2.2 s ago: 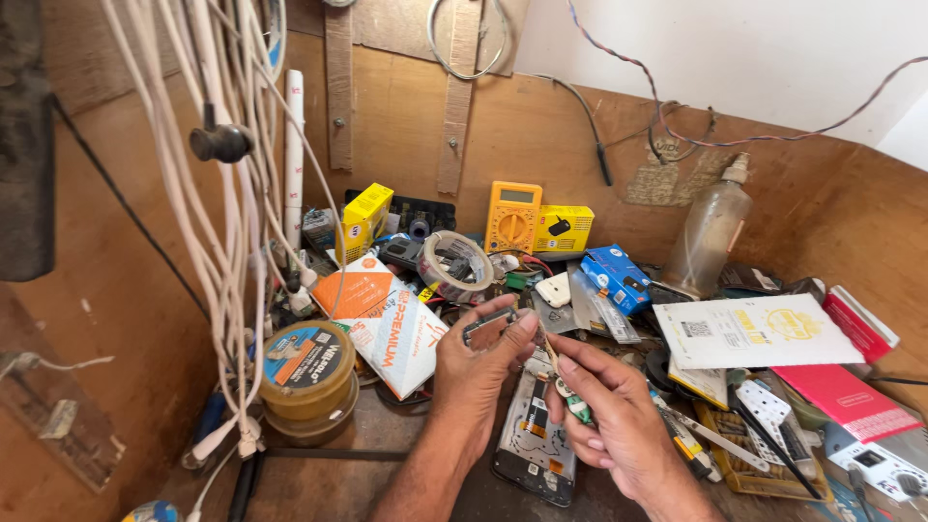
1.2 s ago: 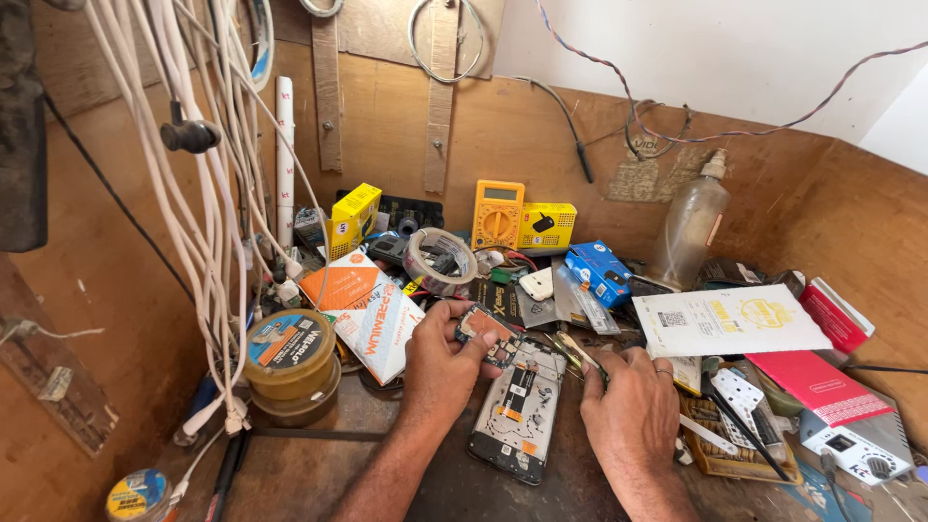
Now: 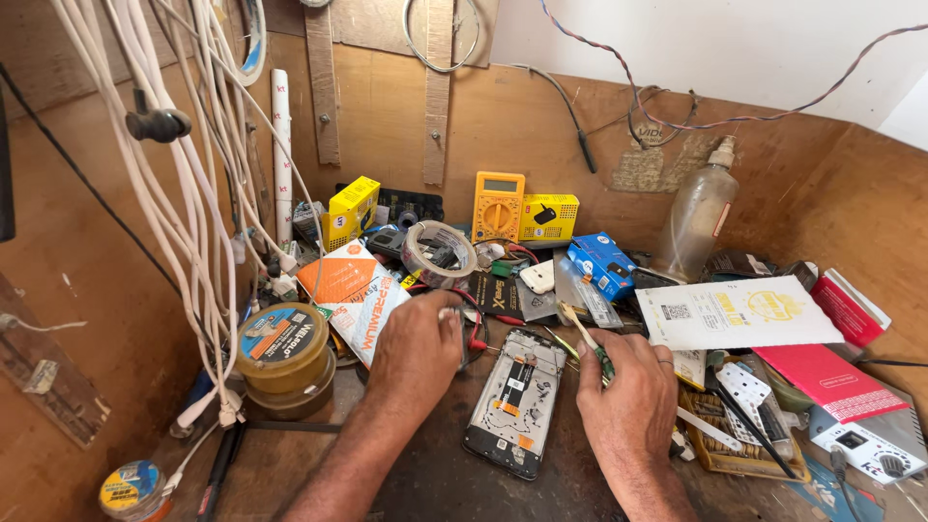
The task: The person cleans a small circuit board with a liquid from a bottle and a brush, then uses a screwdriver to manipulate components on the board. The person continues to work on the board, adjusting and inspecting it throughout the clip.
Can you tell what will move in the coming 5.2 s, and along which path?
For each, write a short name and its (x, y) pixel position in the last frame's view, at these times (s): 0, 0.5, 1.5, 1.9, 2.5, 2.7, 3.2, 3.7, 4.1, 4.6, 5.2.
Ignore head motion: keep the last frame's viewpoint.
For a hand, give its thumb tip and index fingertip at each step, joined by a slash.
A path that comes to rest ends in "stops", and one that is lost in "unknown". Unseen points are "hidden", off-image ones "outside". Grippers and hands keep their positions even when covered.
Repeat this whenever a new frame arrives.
small circuit board: (461, 334) (436, 345) (436, 345) (436, 345) (436, 345) hidden hidden hidden hidden hidden hidden
green and white toothbrush: (592, 345) (583, 333) (680, 319) (713, 321) (710, 332) (693, 341) (634, 344) (637, 330) (617, 336) (623, 346) (629, 323)
translucent plastic bottle: (697, 219) (697, 219) (697, 219) (705, 207) (675, 214) (578, 276) (504, 361) (501, 372) (506, 377) stops
bottle nozzle cap: (722, 152) (722, 152) (722, 152) (723, 156) (756, 176) (666, 257) (589, 363) (593, 361) (589, 347) (591, 359) (581, 362)
left hand: (449, 312)/(450, 302) (552, 286)/(553, 269) (656, 243)/(649, 229) (733, 246)/(676, 202) (651, 242)/(647, 193) (547, 313)/(565, 245) (456, 391)/(496, 319) (490, 433)/(497, 341) (496, 441)/(494, 342) (513, 446)/(512, 356) (501, 429)/(502, 345)
right hand: (585, 348)/(594, 335) (592, 337)/(589, 335) (662, 328)/(666, 314) (725, 323)/(701, 313) (756, 331)/(690, 321) (710, 323)/(674, 329) (593, 355)/(586, 357) (576, 359)/(583, 360) (562, 353)/(576, 344) (577, 368)/(577, 347) (578, 358)/(579, 354)

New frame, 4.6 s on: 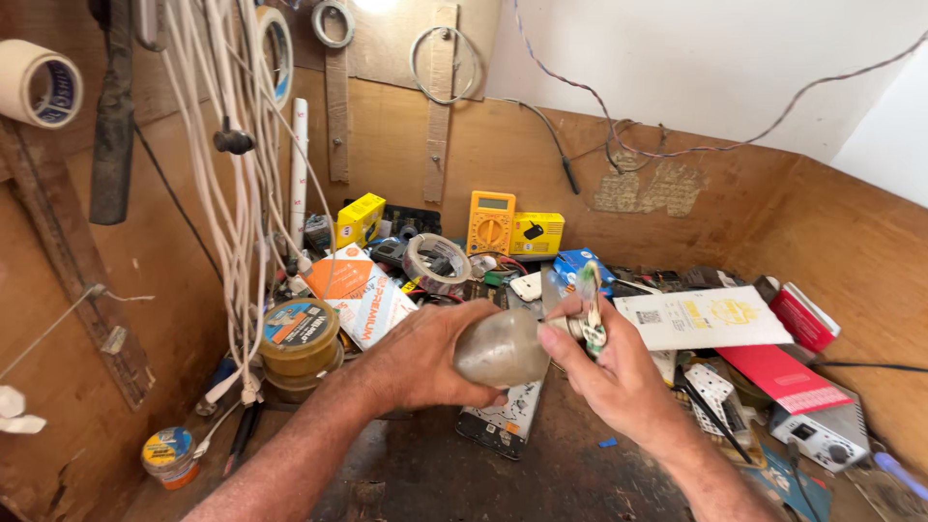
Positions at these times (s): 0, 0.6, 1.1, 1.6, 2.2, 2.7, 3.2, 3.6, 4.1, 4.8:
green and white toothbrush: (594, 319) (602, 303) (603, 309) (613, 302) (628, 337) (619, 353) (624, 331) (605, 336) (600, 347) (596, 350)
translucent plastic bottle: (497, 348) (499, 348) (504, 341) (501, 338) (480, 317) (472, 302) (489, 304) (506, 315) stops
bottle nozzle cap: (567, 331) (560, 337) (562, 327) (570, 324) (594, 356) (595, 396) stops
left hand: (496, 400)/(497, 326) (487, 391)/(490, 320) (488, 389)/(495, 319) (487, 387)/(493, 315) (481, 367)/(475, 289) (482, 350)/(460, 275) (484, 356)/(489, 263) (491, 351)/(516, 277) (479, 326)/(531, 280) (475, 339)/(523, 285)
right hand: (554, 337)/(555, 322) (557, 332)/(559, 332) (559, 317)/(552, 321) (553, 324)/(548, 311) (577, 365)/(581, 348) (600, 381)/(612, 352) (630, 349)/(628, 323) (615, 349)/(607, 326) (623, 357)/(605, 334) (617, 362)/(604, 343)

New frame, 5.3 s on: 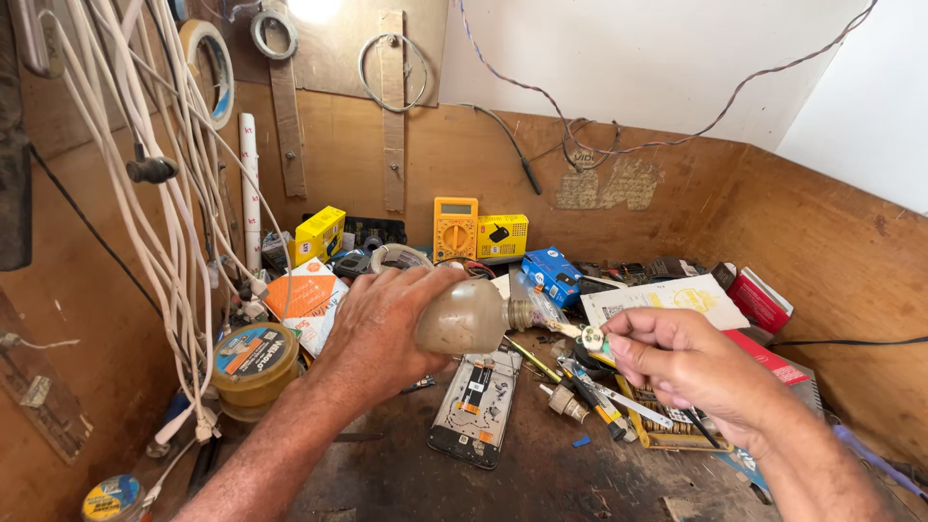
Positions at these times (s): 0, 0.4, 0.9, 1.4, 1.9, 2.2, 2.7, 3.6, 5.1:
green and white toothbrush: (590, 338) (625, 342) (579, 372) (657, 294) (601, 268) (597, 271) (620, 259) (632, 250) (675, 328)
translucent plastic bottle: (457, 315) (454, 302) (452, 285) (479, 296) (515, 314) (517, 309) (525, 302) (543, 292) (552, 216)
bottle nozzle cap: (566, 403) (566, 403) (556, 404) (617, 319) (585, 287) (579, 287) (590, 280) (606, 269) (555, 138)
left hand: (449, 365)/(462, 273) (465, 368)/(451, 257) (489, 352)/(454, 262) (502, 362)/(476, 269) (515, 374)/(509, 280) (515, 364)/(511, 275) (523, 356)/(515, 273) (541, 346)/(531, 262) (586, 228)/(523, 196)
right hand: (617, 347)/(607, 336) (645, 357)/(625, 361) (546, 418)/(579, 405) (609, 330)/(614, 321) (572, 295)/(569, 269) (560, 287)/(563, 276) (575, 290)/(574, 271) (579, 279)/(581, 248) (658, 341)/(638, 335)

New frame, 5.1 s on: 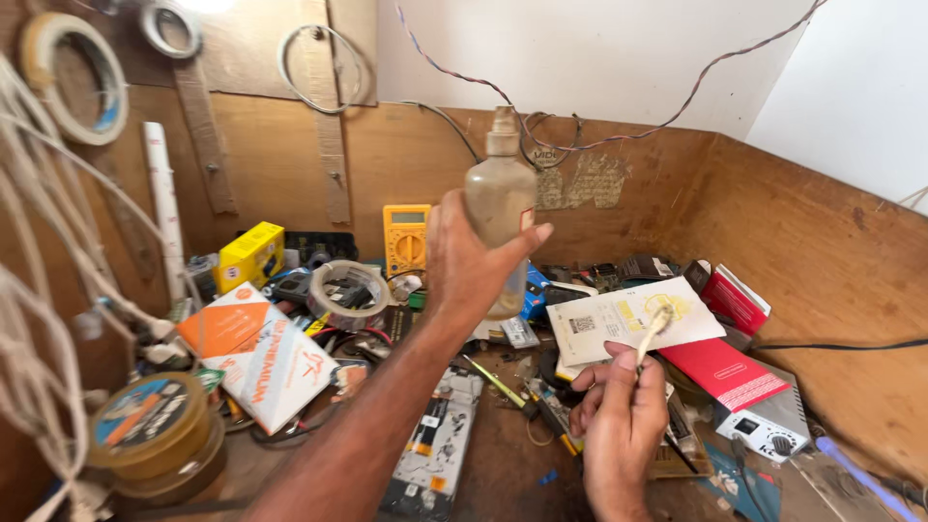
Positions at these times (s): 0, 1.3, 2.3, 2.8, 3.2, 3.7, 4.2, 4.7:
small circuit board: (349, 381) hidden (368, 370) (378, 378) (375, 381) (376, 383) (373, 385) (369, 384)
green and white toothbrush: (644, 345) (626, 355) (517, 357) (457, 376) (471, 358) (466, 362) (503, 343) (451, 390)
translucent plastic bottle: (500, 225) (565, 228) stops
bottle nozzle cap: (503, 132) (572, 165) stops
left hand: (540, 235)/(469, 201) (402, 325)/(391, 296) (359, 375)/(362, 368) (365, 372)/(377, 362) (348, 365)/(373, 365) (367, 378)/(375, 361) stops
right hand: (625, 361)/(604, 353) (604, 364)/(602, 363) (512, 381)/(513, 384) (451, 410)/(439, 382) (451, 392)/(457, 385) (453, 396)/(459, 385) (504, 354)/(497, 365) (463, 412)/(460, 389)

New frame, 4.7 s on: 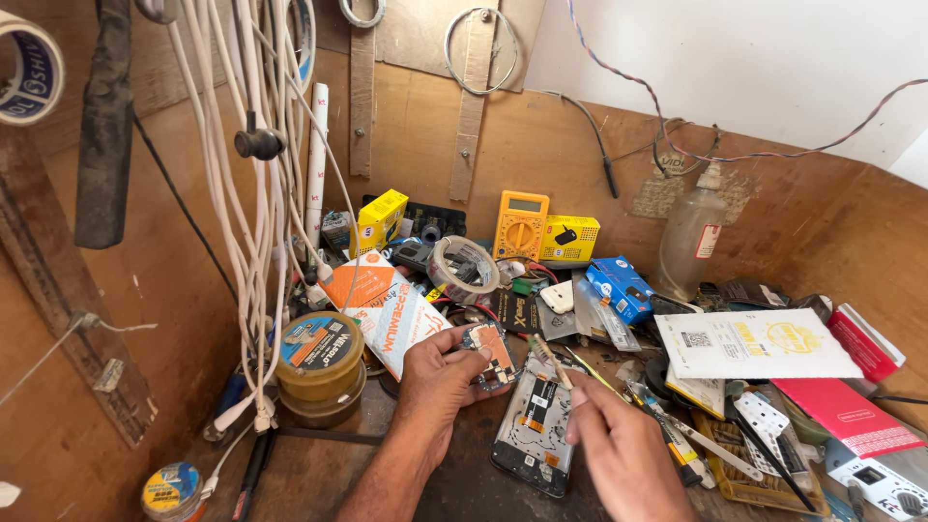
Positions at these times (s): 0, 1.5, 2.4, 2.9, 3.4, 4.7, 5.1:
small circuit board: (490, 355) (478, 338) (469, 333) (466, 332) (468, 331) (475, 345) (479, 346)
green and white toothbrush: (564, 377) (527, 372) (530, 360) (515, 353) stops
left hand: (487, 352)/(487, 335) (472, 330)/(469, 310) (466, 325)/(456, 311) (466, 329)/(454, 316) (464, 330)/(452, 313) (478, 335)/(472, 316) (476, 333)/(469, 318)
right hand: (578, 400)/(571, 378) (529, 396)/(517, 346) (534, 379)/(532, 337) (520, 378)/(507, 329) (525, 383)/(506, 331) (525, 369)/(511, 333) (528, 380)/(519, 346)

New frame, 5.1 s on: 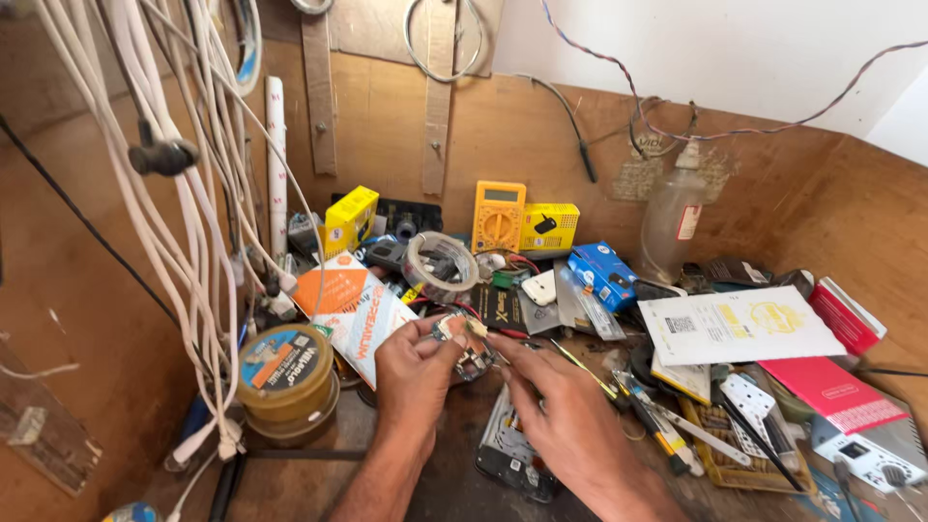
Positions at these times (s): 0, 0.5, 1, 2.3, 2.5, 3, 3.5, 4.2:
green and white toothbrush: (500, 355) (486, 344) (537, 359) (509, 365) (508, 354) (553, 378) (550, 384) (547, 385)
right hand: (514, 382)/(503, 346) (498, 370)/(485, 328) (538, 376)/(530, 341) (520, 396)/(505, 350) (524, 393)/(506, 344) (555, 398)/(547, 360) (548, 395)/(538, 354) (544, 401)/(535, 359)

